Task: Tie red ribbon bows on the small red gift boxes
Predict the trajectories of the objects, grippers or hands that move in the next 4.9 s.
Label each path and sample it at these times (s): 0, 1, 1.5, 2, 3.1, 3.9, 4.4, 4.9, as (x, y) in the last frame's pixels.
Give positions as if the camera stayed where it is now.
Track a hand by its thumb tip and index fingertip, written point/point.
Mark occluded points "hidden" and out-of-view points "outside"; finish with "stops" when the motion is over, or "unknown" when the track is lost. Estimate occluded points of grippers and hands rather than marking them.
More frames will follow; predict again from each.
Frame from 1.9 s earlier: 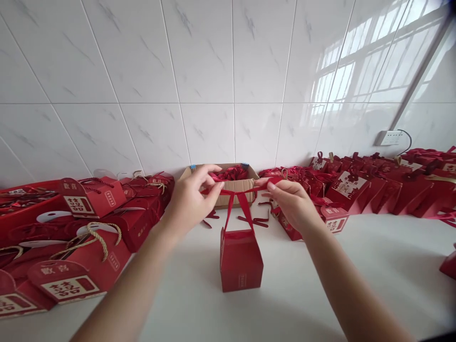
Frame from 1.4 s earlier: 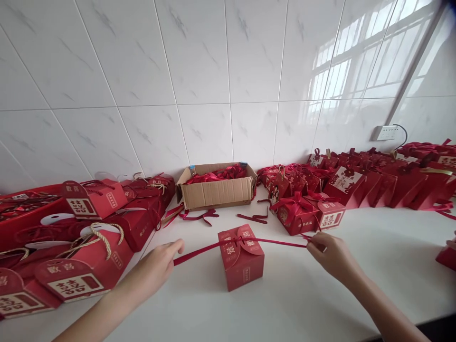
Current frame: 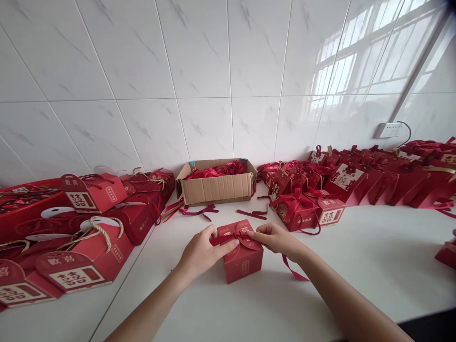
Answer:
small red gift box: (241, 254) (242, 258) (243, 259) (243, 259) (245, 264) (245, 266) (243, 266) (241, 263)
red satin ribbon: (239, 236) (245, 231) (244, 223) (244, 226) (241, 230) (238, 234) stops
left hand: (235, 241)/(220, 242) (238, 244)/(219, 242) (244, 219)/(240, 215) (229, 221)/(223, 222) (245, 213)/(245, 216) (238, 240)/(237, 243) (231, 236)/(238, 241) (232, 233)/(232, 234)
right hand: (248, 233)/(267, 243) (251, 228)/(243, 226) (244, 226)/(241, 223) (244, 226)/(245, 233) (241, 234)/(249, 249) (242, 236)/(239, 236) (246, 236)/(242, 241) (239, 235)/(241, 251)

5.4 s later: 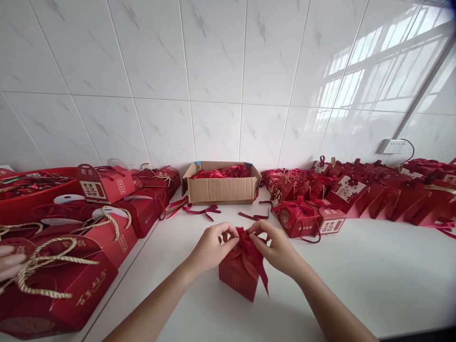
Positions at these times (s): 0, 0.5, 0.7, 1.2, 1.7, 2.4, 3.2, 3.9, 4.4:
small red gift box: (240, 268) (245, 281) (247, 281) (245, 281) (244, 280) (246, 280) (249, 277) stops
red satin ribbon: (245, 241) (252, 256) (249, 255) (248, 262) (247, 262) (250, 262) (251, 259) stops
left hand: (239, 237)/(238, 241) (244, 247)/(245, 249) (243, 248)/(245, 249) (241, 248)/(241, 247) (238, 244)/(238, 247) (248, 242)/(239, 250) (254, 247)/(246, 252) (254, 247)/(233, 254) (252, 244)/(229, 252)
right hand: (251, 235)/(248, 238) (259, 242)/(263, 244) (251, 240)/(250, 236) (260, 249)/(242, 256) (259, 250)/(243, 262) (258, 248)/(246, 262) (263, 236)/(271, 233) stops

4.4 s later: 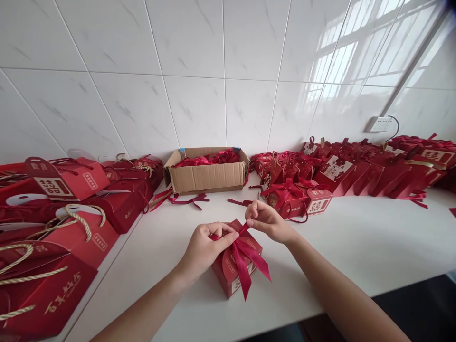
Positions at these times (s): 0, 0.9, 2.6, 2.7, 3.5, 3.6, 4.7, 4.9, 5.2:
small red gift box: (236, 263) (232, 256) (338, 200) stops
red satin ribbon: (238, 244) (235, 237) (337, 187) (337, 187) (337, 187) (337, 187) (337, 187) hidden hidden
red satin ribbon: (160, 199) (160, 199) (160, 199) (160, 199) (160, 199) (160, 199) (269, 181) (277, 189) (311, 175)
red gift box with gold rope handles: (39, 290) (39, 290) (39, 290) (39, 290) (39, 290) (39, 290) (39, 290) (39, 290) (82, 269)
gold strap handle: hidden hidden hidden hidden hidden hidden (232, 249) (256, 246) (265, 243)
left hand: (237, 233)/(212, 244) (233, 226)/(215, 240) (241, 239)/(237, 237) (241, 239)/(237, 237) (189, 212)/(191, 215) (169, 209)/(169, 207) unknown
right hand: (249, 223)/(258, 218) (249, 217)/(251, 216) (362, 172)/(396, 152) unknown

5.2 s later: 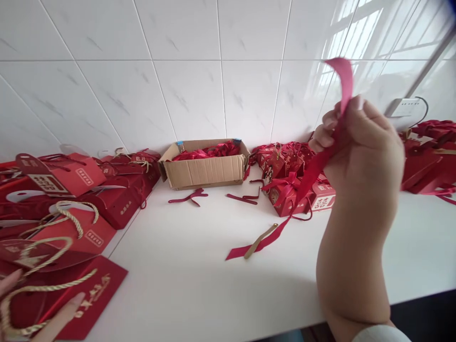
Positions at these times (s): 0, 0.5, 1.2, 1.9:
red satin ribbon: (313, 173) (355, 183) (370, 167) (379, 168)
red gift box with gold rope handles: (55, 270) (111, 248) stops
bunch of dark red strap handles: (190, 198) (190, 198) (199, 202) (212, 206)
right hand: (353, 100)/(343, 115) (431, 104)/(449, 103) (434, 106)/outside outside

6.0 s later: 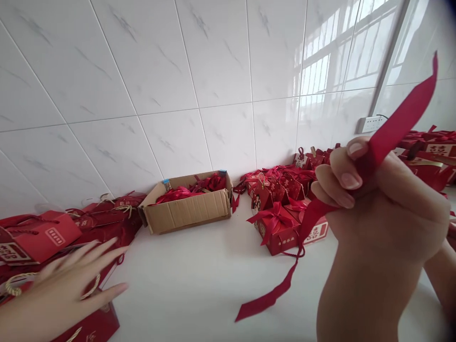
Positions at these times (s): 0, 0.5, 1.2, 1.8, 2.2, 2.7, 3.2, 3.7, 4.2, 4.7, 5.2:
red satin ribbon: hidden hidden (304, 236) (291, 242) (285, 255) (209, 245) (212, 250) (210, 251) (207, 273) (211, 268) (229, 264)
red gift box with gold rope handles: (85, 321) (131, 306) (176, 292) (197, 274) (197, 274) (194, 278) (192, 279) (190, 281) (172, 290) (176, 290) (189, 283)

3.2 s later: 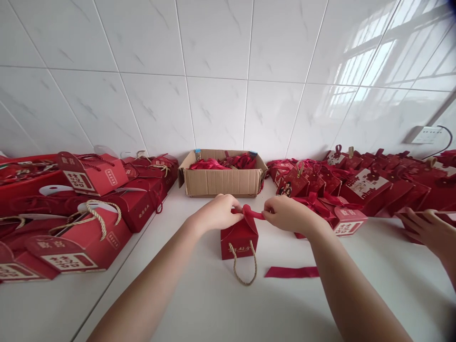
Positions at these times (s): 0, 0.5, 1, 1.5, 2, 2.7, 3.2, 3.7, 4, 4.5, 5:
red satin ribbon: (256, 215) (256, 215) (258, 231) (280, 224) (319, 221) (268, 236) (269, 237) (250, 214) (248, 216) stops
red gift box with gold rope handles: (239, 234) (239, 234) (234, 236) (240, 236) (242, 235) (247, 238) (247, 237) (248, 235) stops
left hand: (246, 216)/(242, 224) (248, 216)/(244, 221) (240, 206)/(241, 211) (239, 188)/(235, 193) (237, 218)/(232, 217) (235, 212)/(234, 206) (236, 212)/(234, 217) (189, 195)/(187, 195) (232, 220)/(229, 220) (218, 213)/(204, 220) (206, 206)/(201, 209)
right hand: (267, 213)/(283, 219) (263, 214)/(279, 218) (247, 204)/(233, 200) (260, 185)/(257, 196) (394, 157)/(376, 181) (243, 209)/(248, 218) (240, 210)/(240, 220) (276, 232)/(277, 227) (266, 223)/(271, 224) (277, 222)/(280, 216) unknown

